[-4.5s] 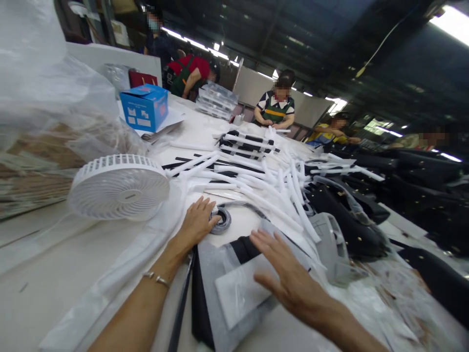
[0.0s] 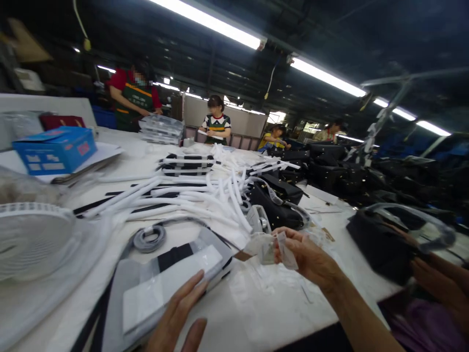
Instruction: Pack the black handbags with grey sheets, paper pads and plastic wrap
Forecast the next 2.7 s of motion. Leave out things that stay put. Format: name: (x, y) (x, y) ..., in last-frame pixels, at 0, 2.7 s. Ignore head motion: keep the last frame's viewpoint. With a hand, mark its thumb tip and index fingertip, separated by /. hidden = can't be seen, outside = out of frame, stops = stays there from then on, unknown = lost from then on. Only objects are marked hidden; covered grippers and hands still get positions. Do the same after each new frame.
left hand: (199, 311)/(203, 275) (178, 293)/(191, 284)
right hand: (286, 241)/(275, 236) (198, 282)/(197, 287)

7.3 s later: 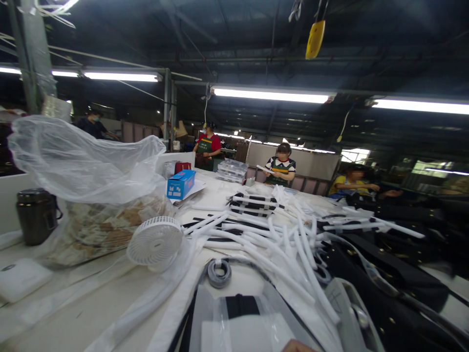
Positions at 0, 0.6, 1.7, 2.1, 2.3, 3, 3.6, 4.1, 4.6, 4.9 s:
bunch of white and brown hang tags on a string: hidden outside (271, 349) outside outside outside (250, 342) outside outside (249, 344)

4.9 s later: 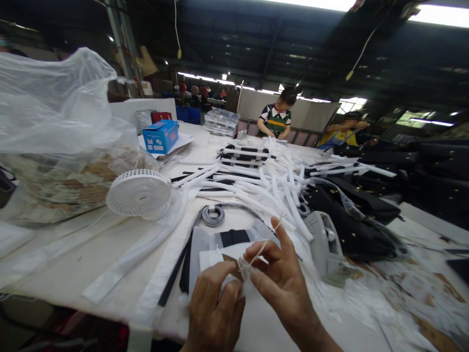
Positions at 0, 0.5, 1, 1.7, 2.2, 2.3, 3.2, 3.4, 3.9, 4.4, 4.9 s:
bunch of white and brown hang tags on a string: (240, 269) (241, 265) (249, 265) (236, 269) (236, 272) (234, 276) (233, 281) (235, 281) (236, 287) (232, 280) (248, 289)
left hand: (234, 286)/(243, 286) (238, 275)/(231, 257) (239, 284)/(238, 289) (225, 280)/(235, 287) (228, 277)/(229, 276) (226, 273)/(223, 271) (228, 280)/(224, 271) (225, 281)/(218, 277) (209, 284)/(215, 296) (210, 279)/(214, 280) (243, 304)/(244, 290)
right hand: (256, 269)/(274, 223) (259, 261)/(280, 226) (262, 260)/(286, 226) (264, 260)/(286, 223) (261, 259)/(285, 219) (262, 259)/(285, 220) (252, 271)/(275, 223) (258, 269)/(277, 220) (257, 280)/(263, 223) (255, 280)/(253, 234) (251, 270)/(246, 241)

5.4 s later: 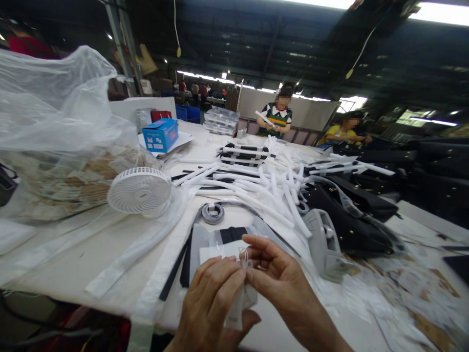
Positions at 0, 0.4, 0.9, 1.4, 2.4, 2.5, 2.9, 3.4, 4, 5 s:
bunch of white and brown hang tags on a string: (238, 295) (247, 292) (232, 297) (232, 291) (232, 269) (228, 268) (243, 294) (241, 313) (243, 281) (223, 280)
left hand: (249, 302)/(244, 274) (220, 261)/(220, 274) (219, 257)/(215, 275) (223, 262)/(219, 276) (219, 258)/(215, 271) (218, 259)/(213, 274) (219, 276)/(221, 243) (244, 278)/(250, 277) (235, 280)/(246, 279) (218, 276)/(223, 276)
right hand: (244, 272)/(244, 241) (244, 274)/(241, 244) (235, 284)/(235, 274) (239, 273)/(236, 277) (281, 289)/(269, 271) (283, 304)/(270, 280) (297, 316)/(272, 285) (301, 298)/(261, 274) (307, 270)/(283, 263) (262, 284)/(257, 270)

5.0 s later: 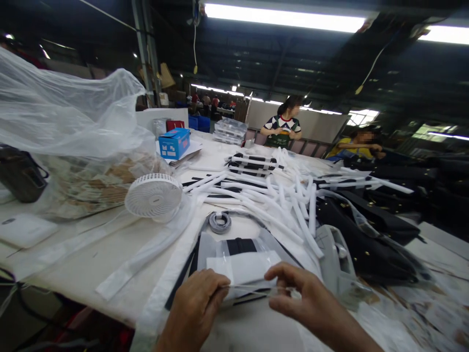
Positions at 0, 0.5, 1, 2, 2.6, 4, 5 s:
bunch of white and brown hang tags on a string: (232, 292) (232, 299) (220, 282) (235, 251) (230, 245) (195, 243) (194, 228)
left hand: (227, 288)/(231, 289) (231, 308)/(230, 312) (193, 239)/(198, 244) (204, 238)/(208, 232) (200, 237)/(200, 239) (199, 226)/(198, 232) (198, 223)/(196, 217)
right hand: (271, 301)/(266, 286) (275, 266)/(269, 281) (213, 231)/(214, 237) (210, 237)/(215, 237) (216, 240)/(212, 236) (197, 234)/(201, 242) (203, 227)/(204, 232)

